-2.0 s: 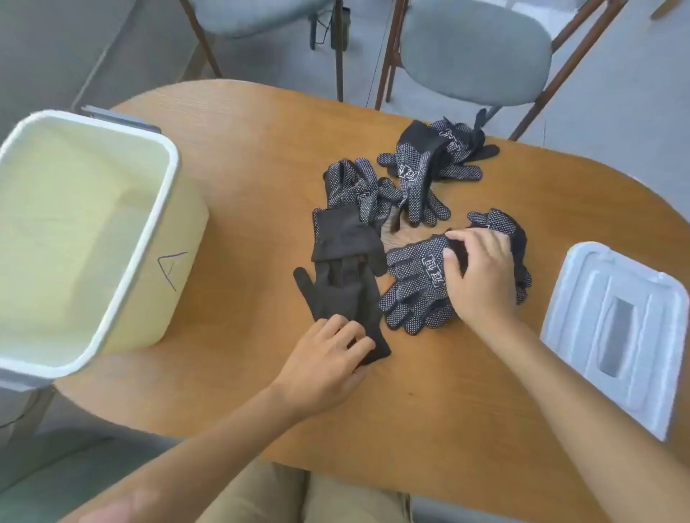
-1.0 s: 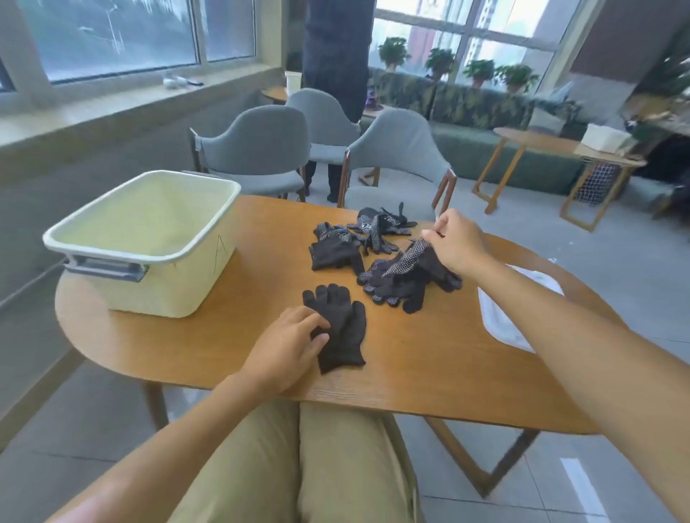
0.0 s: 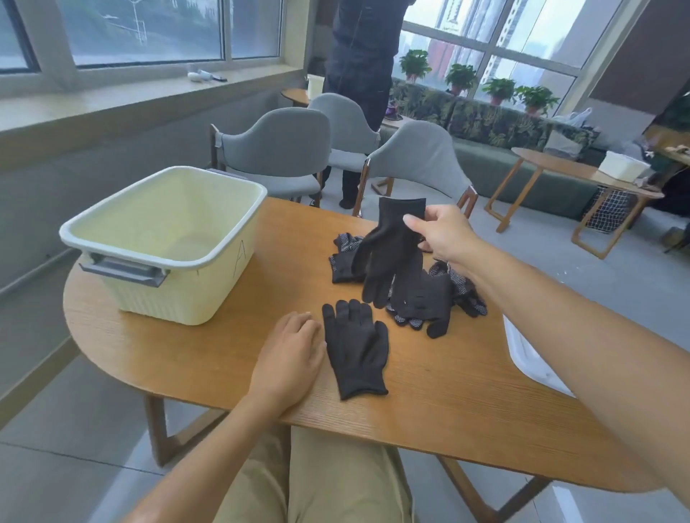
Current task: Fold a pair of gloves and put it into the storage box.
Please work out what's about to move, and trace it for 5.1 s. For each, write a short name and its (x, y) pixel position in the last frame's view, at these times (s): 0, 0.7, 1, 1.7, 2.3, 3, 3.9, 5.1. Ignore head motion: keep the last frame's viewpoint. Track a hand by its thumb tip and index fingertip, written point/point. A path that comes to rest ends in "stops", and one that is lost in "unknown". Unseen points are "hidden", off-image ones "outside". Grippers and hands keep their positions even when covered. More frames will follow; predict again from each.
black dotted work glove: (388, 248) (364, 324) (369, 267) (364, 258) stops
black dotted work glove: (423, 299) (423, 299) (423, 299) (421, 299) (406, 321) (420, 283) (342, 315) (354, 342)
right hand: (406, 215)/(403, 216) (376, 358)/(372, 348) (386, 252)/(390, 252) (445, 291)/(445, 286) (398, 309)/(404, 296) (428, 288)/(422, 265) (356, 320)/(348, 310) (378, 387)/(368, 348)

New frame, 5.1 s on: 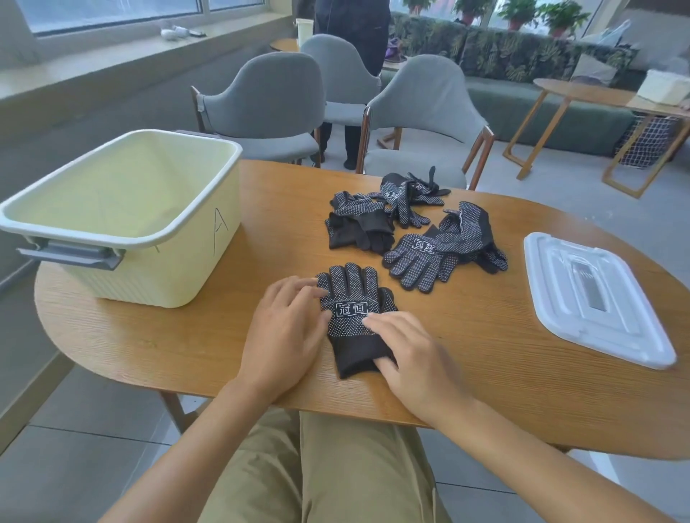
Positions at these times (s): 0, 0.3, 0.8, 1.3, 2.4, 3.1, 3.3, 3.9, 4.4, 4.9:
black dotted work glove: (356, 332) (356, 321) (359, 322) (359, 329) (358, 330) (353, 331) (351, 333) (351, 318) stops
left hand: (325, 313)/(322, 299) (378, 381)/(372, 345) (366, 360)/(360, 358) (366, 367)/(364, 352) (343, 324)/(333, 322) (336, 351)/(334, 339) (334, 353)/(333, 344) (337, 308)/(327, 302) (333, 305)/(332, 296) (339, 337)/(336, 307)
right hand: (382, 359)/(368, 319) (389, 327)/(391, 288) (403, 324)/(385, 282) (386, 367)/(375, 345) (373, 333)/(377, 320) (379, 347)/(372, 331) (381, 358)/(373, 332) (368, 312)/(371, 305) (367, 316)/(367, 302) (368, 327)/(365, 315)

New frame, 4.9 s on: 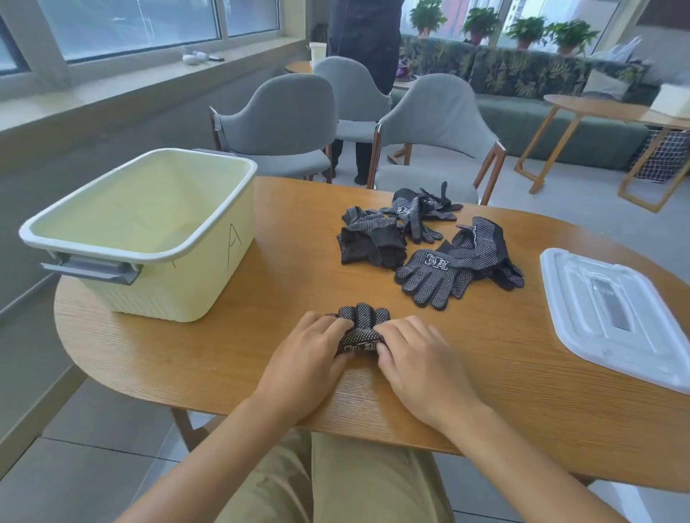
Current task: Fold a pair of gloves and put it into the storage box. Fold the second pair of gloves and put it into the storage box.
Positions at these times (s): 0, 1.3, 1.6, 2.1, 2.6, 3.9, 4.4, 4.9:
black dotted work glove: (361, 334) (357, 322) (359, 321) (332, 270) (171, 165) hidden (186, 266) hidden
black dotted work glove: (361, 329) (357, 319) (358, 319) (332, 268) (171, 163) hidden (186, 266) hidden
left hand: (352, 354)/(350, 323) (347, 316)/(343, 307) (347, 316)/(345, 306) (319, 262)/(325, 252) (176, 167)/(186, 158) unknown
right hand: (382, 345)/(379, 332) (362, 316)/(363, 303) (362, 319)/(361, 306) (339, 266)/(340, 256) (201, 172)/(208, 167) unknown

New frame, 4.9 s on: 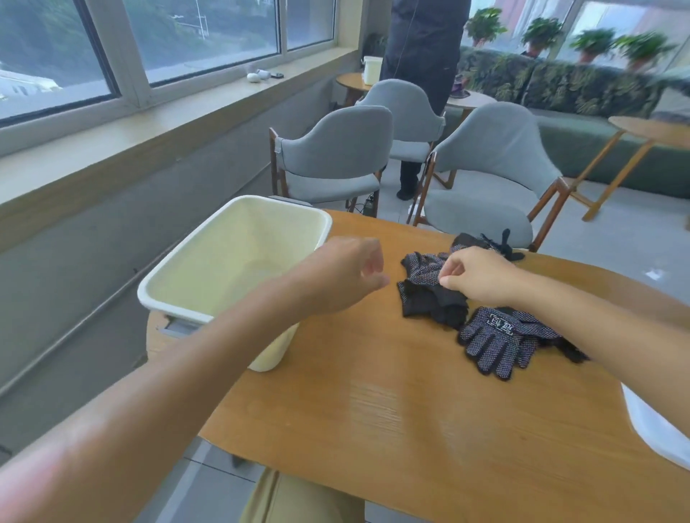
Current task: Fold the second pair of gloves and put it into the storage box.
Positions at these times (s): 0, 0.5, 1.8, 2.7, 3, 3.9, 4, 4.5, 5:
black dotted work glove: (500, 333) (499, 333) (498, 333) (402, 401) stops
black dotted work glove: hidden hidden hidden (499, 336) (489, 336) (490, 352) (489, 352) (489, 345) (445, 292)
left hand: (389, 274)/(379, 270) (363, 344)/(351, 346) (361, 345)/(351, 349) (354, 341)/(350, 349) stops
right hand: (440, 279)/(440, 282) (524, 322)/(523, 313) (501, 308)/(501, 293) (424, 391)/(430, 398) (495, 292)/(488, 291) (482, 352)/(483, 331) (483, 349)/(483, 332) (488, 340)/(501, 335) (452, 274)/(463, 253)

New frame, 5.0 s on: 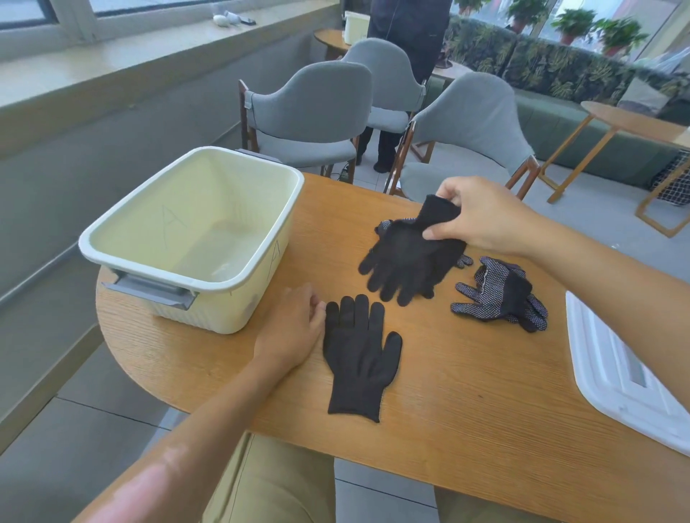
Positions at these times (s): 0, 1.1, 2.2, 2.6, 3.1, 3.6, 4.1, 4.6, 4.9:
black dotted work glove: (360, 356) (360, 356) (360, 356) (360, 356) (372, 362) (374, 364) (371, 358) (370, 358) (372, 369)
black dotted work glove: (415, 253) (357, 344) (358, 350) (356, 349) (362, 348) (364, 346) (363, 342) (363, 341) (364, 355)
left hand: (321, 301)/(315, 311) (322, 300)/(314, 314) (364, 415)/(362, 384) (355, 408)/(357, 393) (347, 389)/(345, 386) (348, 383)/(346, 357) (346, 357)/(338, 345) (353, 377)/(346, 346) (343, 387)/(347, 362)
right hand: (422, 237)/(435, 215) (376, 389)/(360, 369) (362, 320)/(353, 302) (358, 328)/(342, 313) (403, 394)/(377, 366) (376, 386)/(381, 385) (372, 359)/(384, 349) (378, 374)/(375, 351) (380, 387)/(376, 369)

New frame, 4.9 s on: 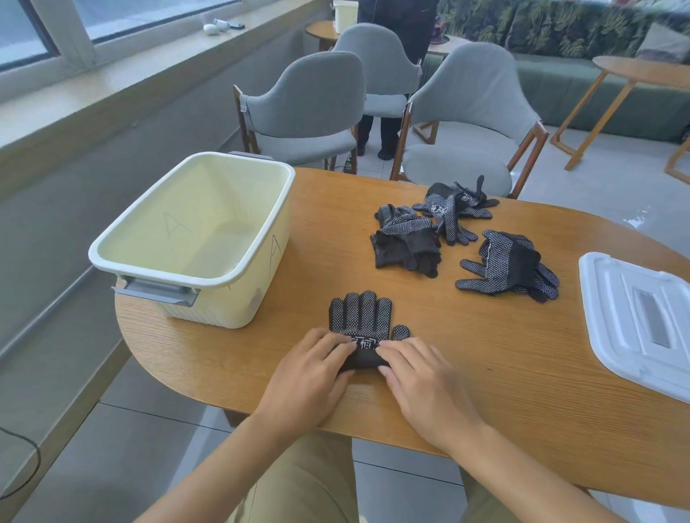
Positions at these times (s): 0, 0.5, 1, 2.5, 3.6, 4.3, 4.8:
black dotted work glove: (364, 345) (366, 337) (365, 331) (363, 327) (265, 212) (211, 235) (220, 276)
black dotted work glove: (363, 335) (365, 325) (365, 323) (362, 325) (268, 211) (212, 234) (221, 276)
left hand: (349, 369)/(352, 345) (352, 334)/(337, 321) (351, 329)/(354, 325) (349, 318)/(342, 308) (260, 206)/(261, 198) (196, 227)/(202, 220) (206, 272)/(213, 265)
right hand: (384, 367)/(380, 350) (380, 333)/(385, 331) (376, 334)/(378, 321) (364, 323)/(366, 304) (280, 203)/(284, 194) (219, 226)/(225, 225) (229, 279)/(238, 268)

